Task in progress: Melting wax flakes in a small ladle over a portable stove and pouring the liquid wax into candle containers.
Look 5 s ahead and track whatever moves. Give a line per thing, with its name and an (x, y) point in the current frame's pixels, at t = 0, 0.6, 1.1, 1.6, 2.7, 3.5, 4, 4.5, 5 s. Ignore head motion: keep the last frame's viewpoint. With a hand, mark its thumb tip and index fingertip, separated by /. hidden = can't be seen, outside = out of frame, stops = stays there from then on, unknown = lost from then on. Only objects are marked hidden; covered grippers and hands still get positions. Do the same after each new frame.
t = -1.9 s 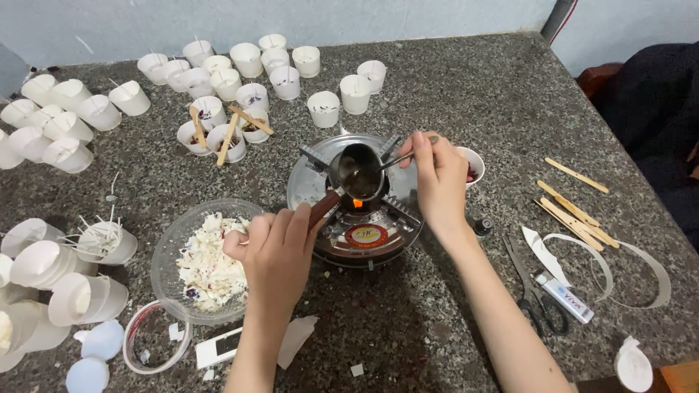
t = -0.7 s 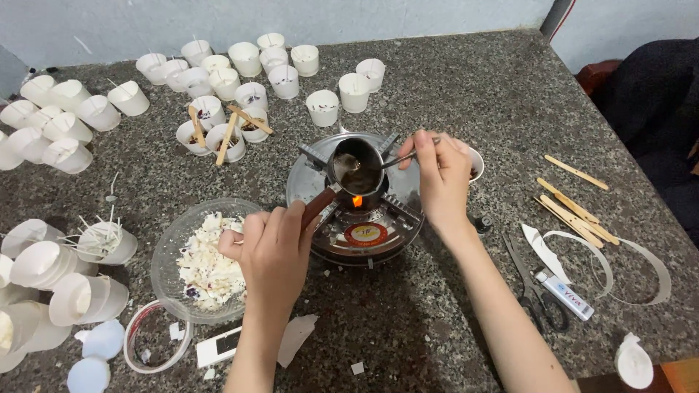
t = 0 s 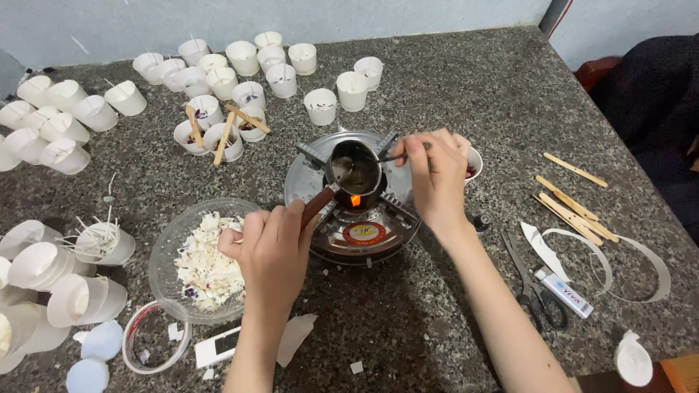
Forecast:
metal spoon: (387, 159) (384, 157) (390, 153) (387, 166) (376, 158) (374, 161) (372, 165) stops
right hand: (409, 136)/(396, 156) (409, 135)/(395, 154) (418, 128)/(394, 149) (405, 135)/(392, 161) (400, 142)/(387, 158) (401, 159)/(389, 169) (393, 164)/(382, 170) (393, 165)/(383, 172) (387, 166)/(380, 170)

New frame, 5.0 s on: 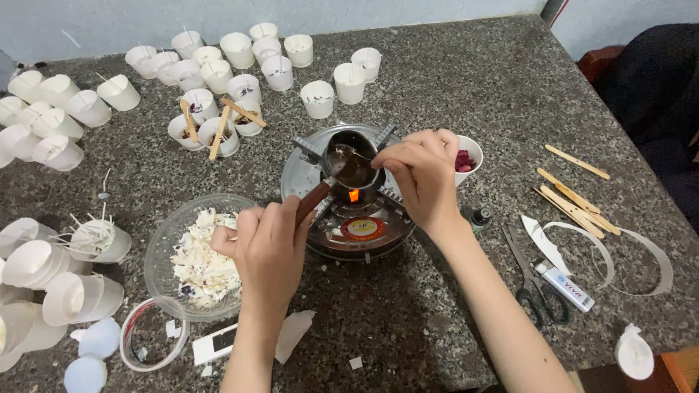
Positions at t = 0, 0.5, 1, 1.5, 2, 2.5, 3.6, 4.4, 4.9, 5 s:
metal spoon: (366, 158) (373, 157) (370, 153) (382, 154) (387, 159) (379, 165) (380, 153) (391, 167) stops
small dark glass bottle: (479, 218) (479, 218) (479, 218) (479, 218) (479, 218) (479, 218) (479, 218) (491, 208) (498, 202) (482, 177)
right hand: (384, 159)/(378, 164) (389, 151)/(384, 166) (396, 146)/(385, 162) (405, 130)/(383, 152) (404, 127)/(384, 155) (397, 141)/(388, 168) (415, 124)/(393, 144) (464, 215)/(519, 190) (482, 212)/(483, 196) (490, 181)/(480, 145)

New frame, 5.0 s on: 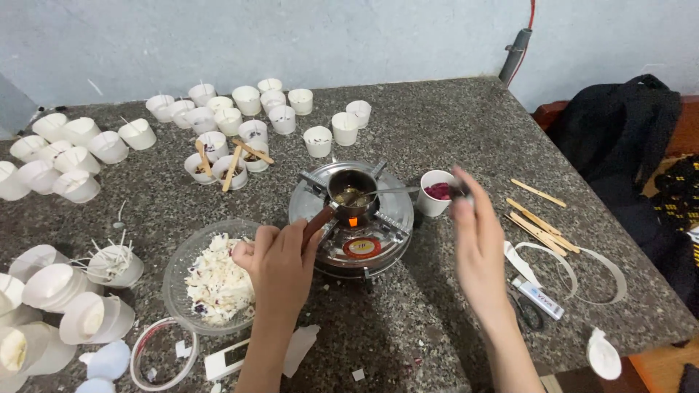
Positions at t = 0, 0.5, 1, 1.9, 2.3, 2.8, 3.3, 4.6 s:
small metal ladle with wooden handle: (348, 194) (344, 194) (346, 194) (348, 198) (349, 197) (347, 196) (345, 197) (453, 281)
metal spoon: (388, 191) (388, 191) (388, 191) (388, 191) (388, 191) (384, 187) (372, 182) (526, 289)
small dark glass bottle: (459, 192) (359, 171) (370, 159) (451, 232) hidden hidden hidden (467, 238)
left hand: (320, 230)/(302, 224) (322, 230)/(303, 225) (321, 231)/(303, 226) (317, 231)/(303, 226) (317, 230)/(304, 224) (317, 232)/(302, 228) (317, 233)/(300, 226) (441, 331)/(434, 331)
right hand: (465, 195)/(456, 171) (341, 173)/(354, 163) (354, 159)/(364, 150) (432, 246)/(447, 235) (420, 221)/(435, 198) (408, 161)/(388, 180) (392, 158)/(375, 177) (436, 329)/(452, 362)

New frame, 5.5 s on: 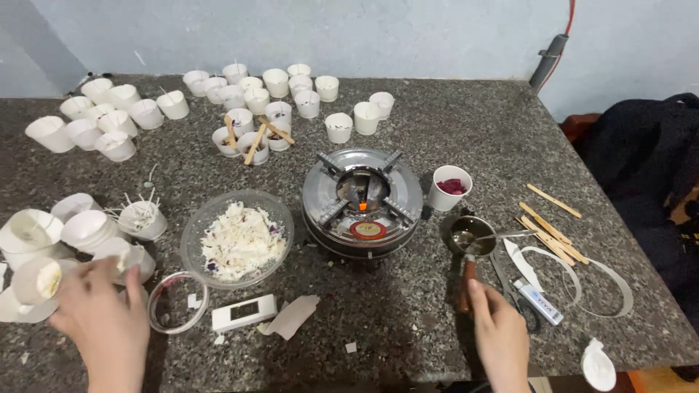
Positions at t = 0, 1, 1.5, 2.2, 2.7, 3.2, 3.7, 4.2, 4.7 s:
white paper cup: (116, 260) (283, 277) (375, 307) (375, 307) (375, 307) (379, 303) stops
left hand: (133, 269)/(113, 261) (278, 314)/(271, 301) (356, 334)/(353, 307) (151, 252)/(135, 256) (140, 252)/(141, 252) (133, 245)/(125, 259) (144, 233)/(138, 236) (129, 218)/(130, 210) (106, 207)/(86, 202)
right hand: (474, 284)/(468, 292) (502, 296)/(498, 275) (454, 315)/(450, 296) (379, 331)/(372, 317) (380, 331)/(375, 319) (383, 331)/(379, 318) stops

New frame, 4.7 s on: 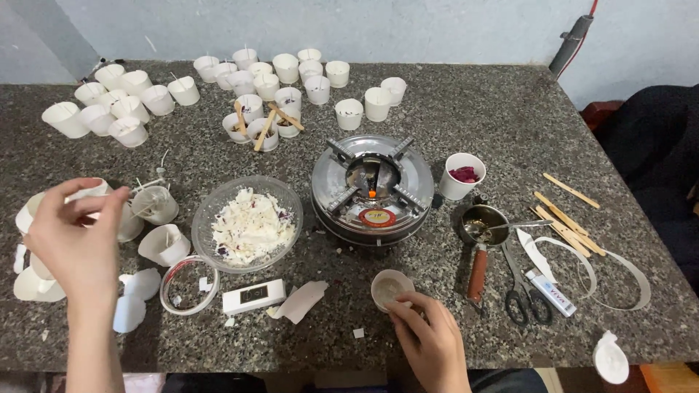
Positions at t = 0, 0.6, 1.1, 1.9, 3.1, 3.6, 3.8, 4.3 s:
small metal ladle with wooden handle: (483, 231) (483, 231) (483, 231) (483, 231) (483, 231) (482, 232) (484, 233) (471, 251)
white paper cup: (391, 290) (397, 305) (387, 294) (381, 293) (387, 290) (394, 293) stops
white candle wick: (144, 186) (272, 239) (384, 286) hidden (390, 285) stops
left hand: (120, 191)/(101, 186) (406, 289)/(400, 276) (402, 312)/(373, 258) (399, 311)/(372, 264) (399, 313)/(373, 264) (402, 315)/(381, 265) (406, 321)/(374, 264) (444, 262)/(449, 215)
right hand: (396, 316)/(391, 301) (403, 298)/(398, 283) (383, 298)/(379, 296) (401, 287)/(395, 283) (397, 297)/(392, 279) (467, 271)/(461, 276) (477, 276)/(477, 279) (486, 316)/(471, 297)

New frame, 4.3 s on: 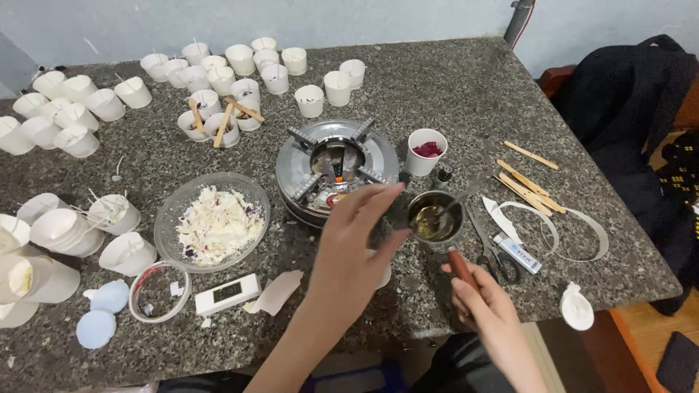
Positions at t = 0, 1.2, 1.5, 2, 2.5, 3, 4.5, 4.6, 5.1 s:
small metal ladle with wooden handle: (438, 222) (391, 249) (389, 249) (391, 248) (391, 248) (398, 246) (428, 205) stops
metal spoon: (457, 202) (346, 235) (338, 238) (335, 236) (335, 235) (333, 236) (384, 206) stops
left hand: (405, 233)/(403, 186) (356, 243)/(357, 236) (349, 243)/(350, 236) (346, 241)/(348, 236) (349, 240)/(349, 234) (345, 238)/(347, 236) (334, 256)/(342, 237) (334, 264)/(343, 245) (329, 275)/(340, 261)
right hand: (456, 282)/(441, 266) (424, 312)/(420, 286) (425, 310)/(418, 284) (428, 312)/(423, 284) (429, 313)/(423, 285) (431, 306)/(427, 285) (425, 249)/(449, 231) (423, 253)/(448, 234) (503, 191)/(499, 195)

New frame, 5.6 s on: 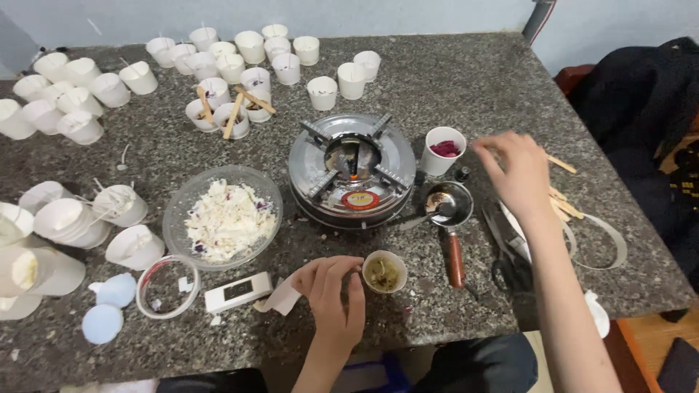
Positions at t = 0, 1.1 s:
right hand: (479, 148)/(474, 147) (469, 140)/(468, 128)

